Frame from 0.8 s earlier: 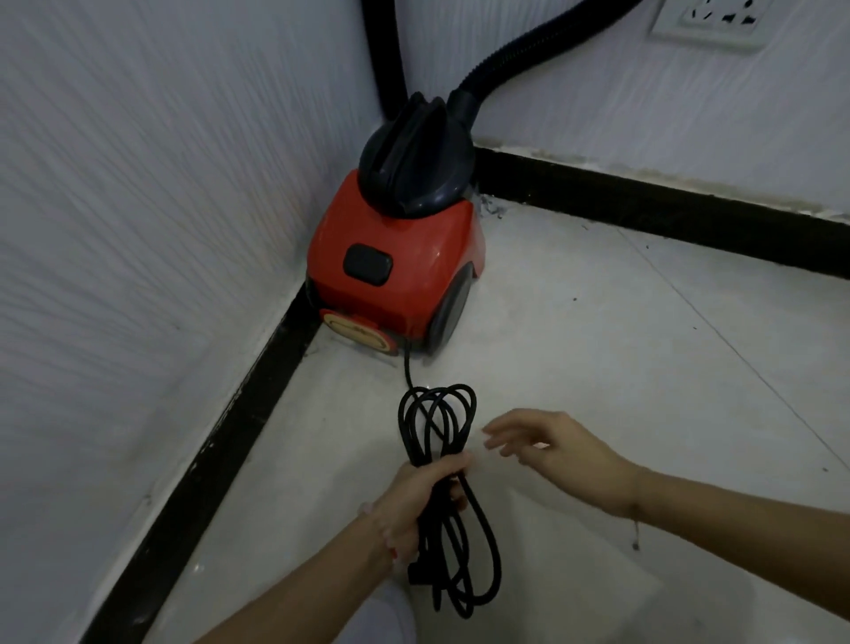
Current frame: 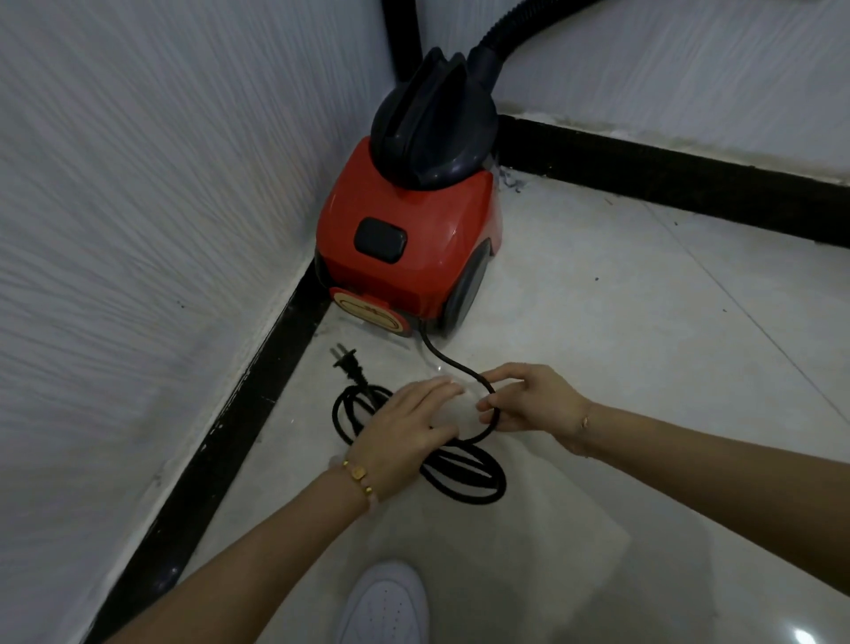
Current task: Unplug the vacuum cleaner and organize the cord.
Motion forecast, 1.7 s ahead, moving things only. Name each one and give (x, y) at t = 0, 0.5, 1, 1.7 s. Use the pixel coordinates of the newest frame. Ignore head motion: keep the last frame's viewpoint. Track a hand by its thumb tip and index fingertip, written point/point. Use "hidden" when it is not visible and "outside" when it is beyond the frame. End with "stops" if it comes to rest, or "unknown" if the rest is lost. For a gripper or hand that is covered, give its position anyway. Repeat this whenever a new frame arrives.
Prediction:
coiled black power cord: (422, 438) (427, 397) (399, 387) (404, 378)
left hand: (441, 433)/(446, 433) (434, 373)/(444, 372) (414, 375)/(433, 363) (388, 380)/(380, 342)
right hand: (489, 400)/(477, 387) (467, 391)/(457, 392) (415, 426)/(434, 358) (434, 414)/(444, 364)

